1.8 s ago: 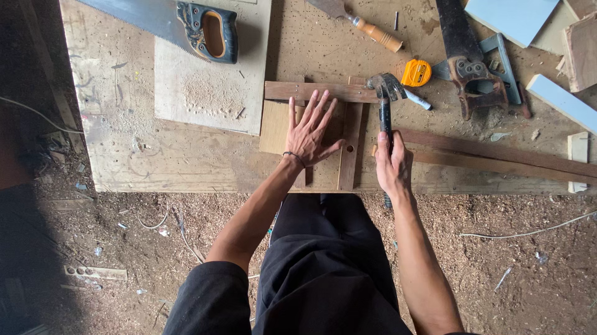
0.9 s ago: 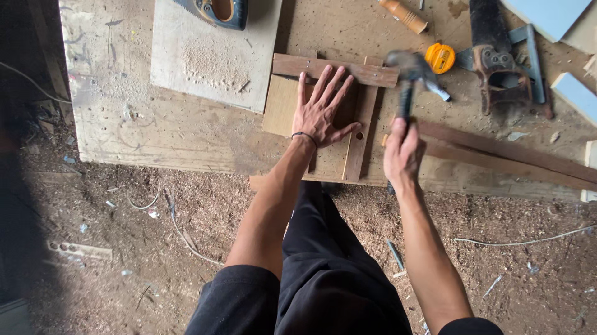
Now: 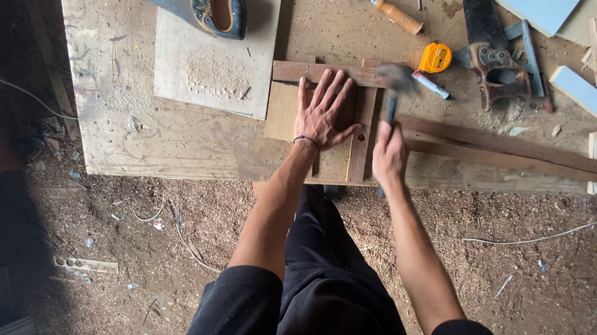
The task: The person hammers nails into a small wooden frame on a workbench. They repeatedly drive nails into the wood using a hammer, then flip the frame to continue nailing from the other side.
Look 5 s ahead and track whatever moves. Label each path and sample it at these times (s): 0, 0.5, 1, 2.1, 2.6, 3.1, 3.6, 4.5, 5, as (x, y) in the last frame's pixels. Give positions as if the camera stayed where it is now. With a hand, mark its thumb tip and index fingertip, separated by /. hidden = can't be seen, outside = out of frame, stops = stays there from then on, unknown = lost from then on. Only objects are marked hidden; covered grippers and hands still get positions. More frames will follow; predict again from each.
claw hammer with black handle: (391, 106) (417, 113) (395, 113) (389, 110) (399, 129) (391, 125) (392, 116) (385, 106) (387, 104)
small frame of reddish wood strips: (351, 75) (351, 73) (350, 71) (349, 74) (344, 79) (343, 80) (339, 80) (336, 82) (337, 77)
left hand: (363, 129)/(348, 78) (363, 127)/(350, 75) (306, 44)/(312, 23) (347, 57)/(350, 43) (355, 68)/(355, 64) (356, 70)/(358, 64) (355, 71)/(357, 66) (360, 73)/(358, 69) (358, 75)/(358, 68)
right hand: (388, 123)/(381, 132) (404, 138)/(393, 148) (372, 137)/(382, 144) (363, 131)/(370, 137) (373, 145)/(379, 152) (364, 147)/(370, 155) (369, 139)/(375, 147) (377, 127)/(376, 137) (380, 124)/(377, 131)

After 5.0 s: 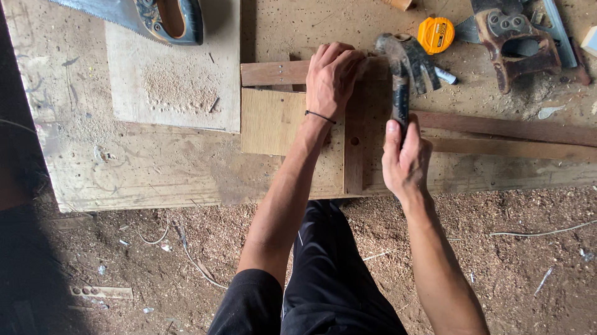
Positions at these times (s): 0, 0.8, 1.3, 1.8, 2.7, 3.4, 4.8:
claw hammer with black handle: (400, 97) (405, 93) (399, 90) (391, 95) (401, 101) (389, 96) (417, 109)
left hand: (360, 65)/(360, 56) (362, 67)/(360, 58) (362, 66)/(362, 56) (362, 67)/(359, 58) (362, 172)/(353, 117) (361, 171)/(353, 118) (362, 166)/(350, 118)

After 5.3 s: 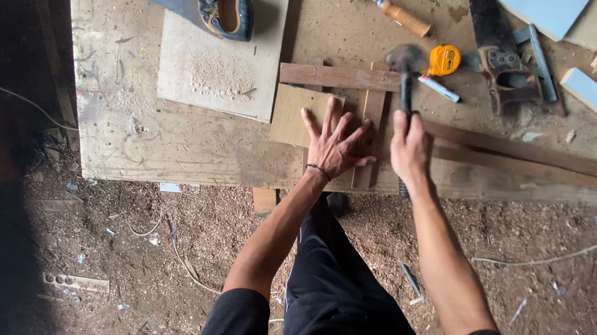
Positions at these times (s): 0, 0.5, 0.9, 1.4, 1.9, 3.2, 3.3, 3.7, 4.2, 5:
claw hammer with black handle: (406, 95) (472, 101) (410, 128) (406, 133) (409, 135) (403, 91) (412, 62) (415, 48) (418, 62) (423, 54)
right hand: (402, 119)/(398, 131) (447, 125)/(433, 133) (421, 140)/(439, 143) (425, 145)/(444, 134) (429, 143)/(443, 132) (419, 102)/(431, 123) (429, 76)/(444, 98) (438, 62)/(445, 71) (441, 73)/(446, 78) (450, 70)/(453, 87)

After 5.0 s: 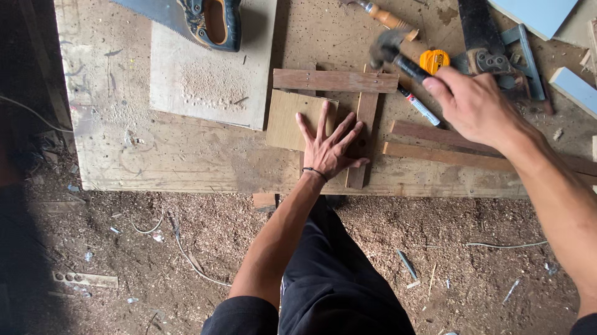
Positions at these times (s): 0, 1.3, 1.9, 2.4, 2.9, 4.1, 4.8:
claw hammer with black handle: (410, 68) (455, 51) (421, 83) (463, 62) (419, 91) (408, 111) (422, 92)
right hand: (436, 85)/(440, 100) (454, 78)/(453, 95) (438, 98)/(438, 115) (450, 96)/(443, 103) (431, 105)/(428, 111) (408, 129)/(407, 133) (425, 101)/(446, 107)

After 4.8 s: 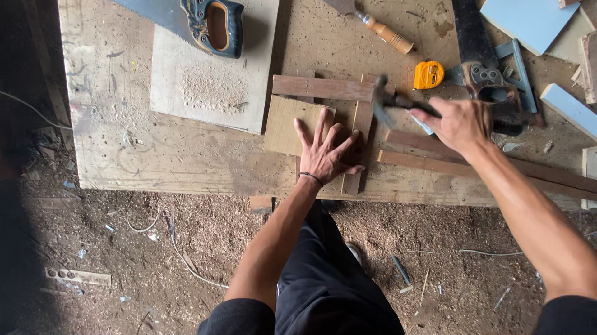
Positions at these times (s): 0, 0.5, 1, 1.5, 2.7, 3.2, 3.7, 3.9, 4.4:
claw hammer with black handle: (412, 105) (419, 120) (403, 155) (407, 115) (402, 152) (413, 123) (407, 128) (389, 128) (406, 119)
right hand: (415, 115)/(436, 120) (421, 125)/(435, 124) (411, 160)/(427, 147) (410, 127)/(434, 133) (412, 159)/(430, 145) (411, 131)/(426, 133) (404, 147)/(405, 156) (386, 146)/(389, 155) (398, 135)/(395, 142)

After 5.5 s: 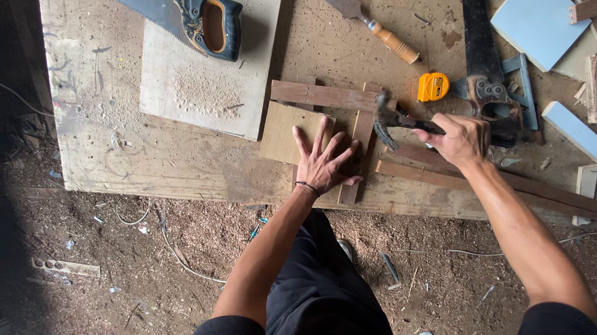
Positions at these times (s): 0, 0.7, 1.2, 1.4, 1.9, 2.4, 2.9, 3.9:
claw hammer with black handle: (416, 125) (413, 143) (402, 134) (401, 144) (411, 144) (395, 145) (404, 130) (385, 141)
left hand: (360, 185)/(358, 143) (360, 185)/(358, 144) (359, 185)/(356, 145) (358, 184)/(354, 147) (357, 182)/(354, 140) (354, 179)/(349, 139) (353, 168)/(348, 139) (352, 167)/(347, 139)
right hand: (418, 135)/(440, 136) (413, 139)/(431, 139) (403, 141)/(416, 134) (404, 153)/(424, 149) (403, 160)/(406, 168) (389, 171)/(386, 176) (397, 141)/(406, 123) (371, 153)/(400, 144)

